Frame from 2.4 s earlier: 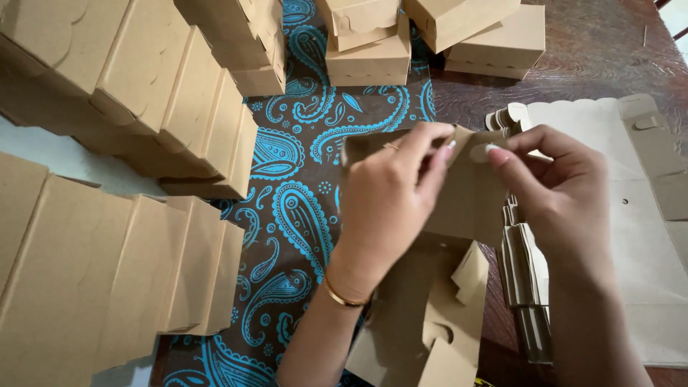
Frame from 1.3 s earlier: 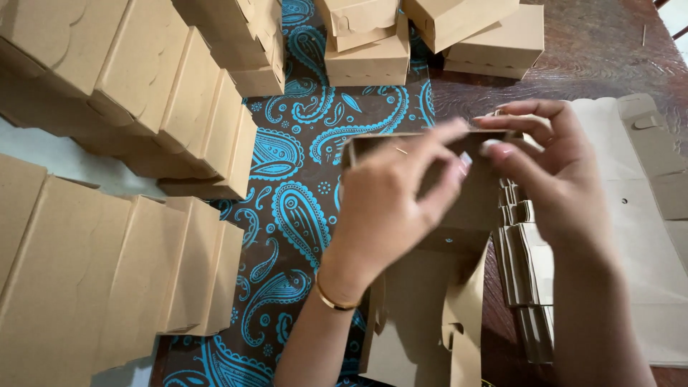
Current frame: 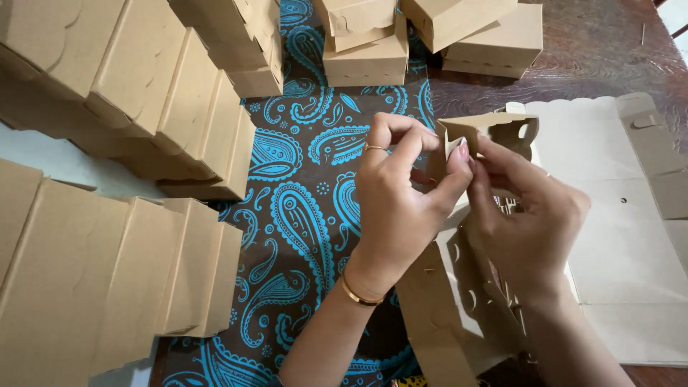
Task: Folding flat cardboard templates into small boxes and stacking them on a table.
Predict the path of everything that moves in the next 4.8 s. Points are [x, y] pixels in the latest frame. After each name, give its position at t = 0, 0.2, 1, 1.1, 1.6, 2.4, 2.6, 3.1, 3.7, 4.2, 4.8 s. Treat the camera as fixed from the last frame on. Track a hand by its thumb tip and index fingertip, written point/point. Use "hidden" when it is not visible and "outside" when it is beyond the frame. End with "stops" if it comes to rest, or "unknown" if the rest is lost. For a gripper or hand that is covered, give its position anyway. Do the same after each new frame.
brown cardboard box with scalloped lid: [462, 231] [462, 231] [469, 230] [468, 227] [394, 155] [424, 171] [424, 149] [415, 145] [411, 145] [404, 134] [489, 156]
left hand: [460, 148]/[440, 154] [461, 149]/[437, 157] [468, 147]/[453, 128] [469, 147]/[461, 103] [305, 106]/[295, 69] [409, 136]/[396, 108] [406, 129]/[389, 92] [459, 159]/[462, 132] [473, 181]/[480, 148] [465, 176]/[478, 136] [355, 127]/[374, 98]
right hand: [476, 159]/[480, 138] [471, 158]/[476, 143] [486, 174]/[478, 130] [486, 174]/[472, 127] [469, 224]/[488, 114] [448, 224]/[443, 137] [473, 187]/[476, 154] [535, 150]/[542, 161] [491, 152]/[505, 172] [496, 153]/[500, 121] [578, 123]/[553, 106]

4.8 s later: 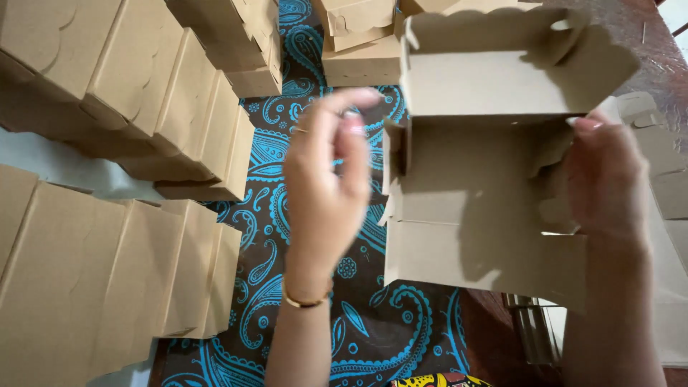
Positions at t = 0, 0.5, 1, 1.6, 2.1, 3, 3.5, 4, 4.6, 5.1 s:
brown cardboard box with scalloped lid: [489, 156] [490, 140] [485, 172] [470, 183] [462, 172] [462, 177] [445, 214] [456, 188] [456, 161] [381, 134]
left hand: [353, 128]/[372, 99] [432, 144]/[419, 96] [453, 153]/[441, 119] [455, 146]/[435, 170] [449, 162]/[425, 171] [466, 144]/[427, 141] [471, 186]/[450, 131] [275, 148]/[308, 158] [397, 172]/[389, 206] [429, 161]/[428, 144]
right hand: [579, 123]/[553, 105] [562, 138]/[584, 104] [497, 145]/[497, 139] [468, 161]/[463, 142] [457, 168]/[455, 148] [463, 167]/[461, 150] [468, 183]/[441, 162] [543, 130]/[543, 125] [540, 134]/[543, 152] [461, 171]/[487, 172]

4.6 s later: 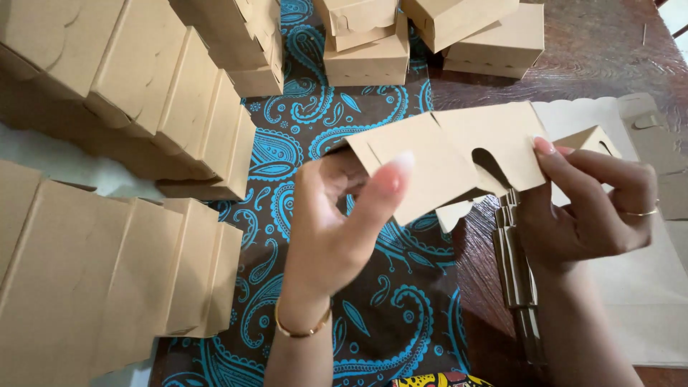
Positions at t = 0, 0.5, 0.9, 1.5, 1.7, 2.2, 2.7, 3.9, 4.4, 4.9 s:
brown cardboard box with scalloped lid: [457, 161] [383, 134] [425, 198] [419, 188] [425, 204] [425, 214] [430, 215] [431, 219] [431, 225] [431, 225]
left hand: [399, 172]/[391, 206] [430, 161]/[429, 144] [437, 145]/[440, 118] [399, 122]/[397, 106] [422, 129]/[424, 116] [443, 156]/[466, 131] [440, 156]/[460, 121] [446, 167]/[468, 124] [446, 164]/[469, 128] [453, 165]/[475, 128]
right hand: [540, 135]/[544, 152] [462, 172]/[488, 172] [451, 164]/[466, 157] [453, 164]/[463, 160] [463, 155]/[472, 164] [475, 151]/[487, 161] [466, 155]/[472, 156] [483, 145]/[502, 164] [480, 147]/[496, 158] [482, 144]/[491, 153]

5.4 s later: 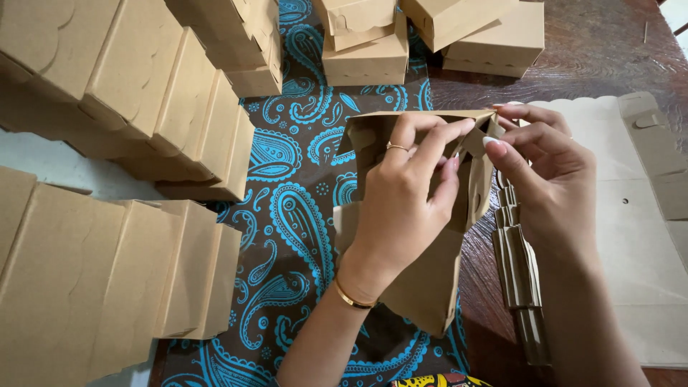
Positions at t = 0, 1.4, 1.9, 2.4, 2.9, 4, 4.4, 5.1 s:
brown cardboard box with scalloped lid: [430, 220] [409, 205] [507, 205] [474, 188] [512, 205] [465, 210] [465, 210] [448, 194]
left hand: [446, 160]/[467, 123] [493, 184]/[490, 136] [440, 149]/[394, 79] [495, 174]/[425, 86] [534, 262]/[533, 171] [480, 159]/[465, 167] [475, 151]/[462, 152] [428, 129]/[419, 68]
right hand: [492, 143]/[498, 148] [490, 149]/[492, 111] [621, 117]/[576, 94] [543, 150]/[533, 132] [664, 134]/[656, 127] [498, 154]/[498, 144] [482, 157]/[497, 134] [518, 159]/[514, 124]

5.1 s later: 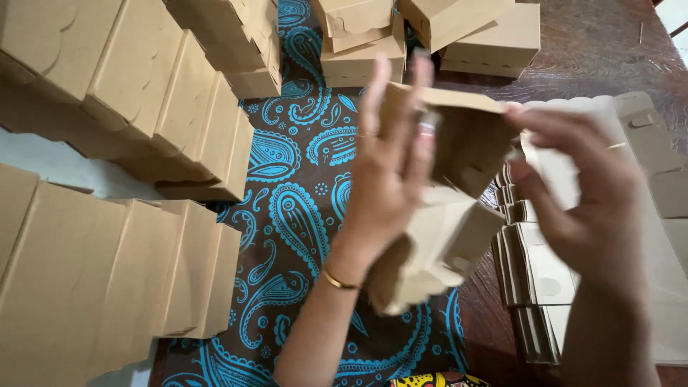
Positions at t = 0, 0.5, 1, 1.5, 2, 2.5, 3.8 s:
brown cardboard box with scalloped lid: [446, 193] [464, 171] [498, 160] [481, 149] [457, 165] [428, 210] [612, 48]
left hand: [426, 129]/[416, 70] [349, 108]/[348, 81] [400, 144]/[384, 102] [424, 188]/[410, 134] [409, 212]/[408, 126] [389, 249]/[404, 160] [387, 154]/[363, 87]
right hand: [515, 158]/[511, 124] [504, 213]/[504, 111] [558, 173]/[549, 106] [527, 179]/[532, 130] [519, 201]/[534, 144] [463, 217]/[461, 175] [666, 73]/[656, 78]

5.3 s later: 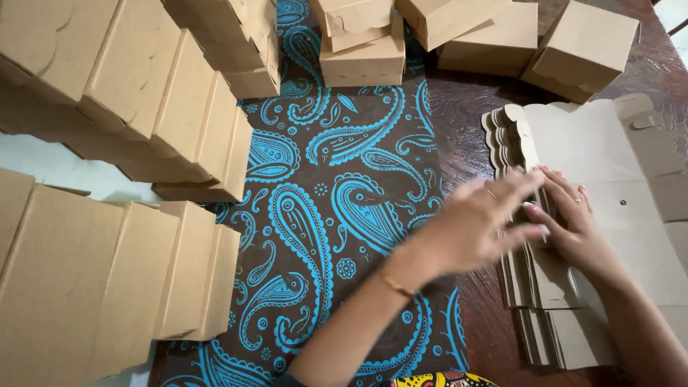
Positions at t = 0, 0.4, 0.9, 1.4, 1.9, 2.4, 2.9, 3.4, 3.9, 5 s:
flat cardboard box template: [613, 220] [613, 220] [613, 220] [613, 220] [613, 220] [613, 220] [616, 223] [637, 156] [663, 73] [418, 216]
left hand: [541, 236]/[541, 176] [536, 269]/[547, 204] [535, 270]/[544, 205] [533, 268]/[541, 212] [535, 269]/[532, 201] [534, 267]/[530, 200] [533, 267]/[529, 201] [530, 267]/[530, 226] [534, 242]/[533, 195] [351, 302]/[372, 282]
right hand: [532, 212]/[535, 172] [542, 212]/[540, 174] [550, 212]/[539, 175] [557, 206]/[539, 174] [553, 215]/[550, 181] [541, 305]/[564, 256] [579, 299]/[601, 253] unknown

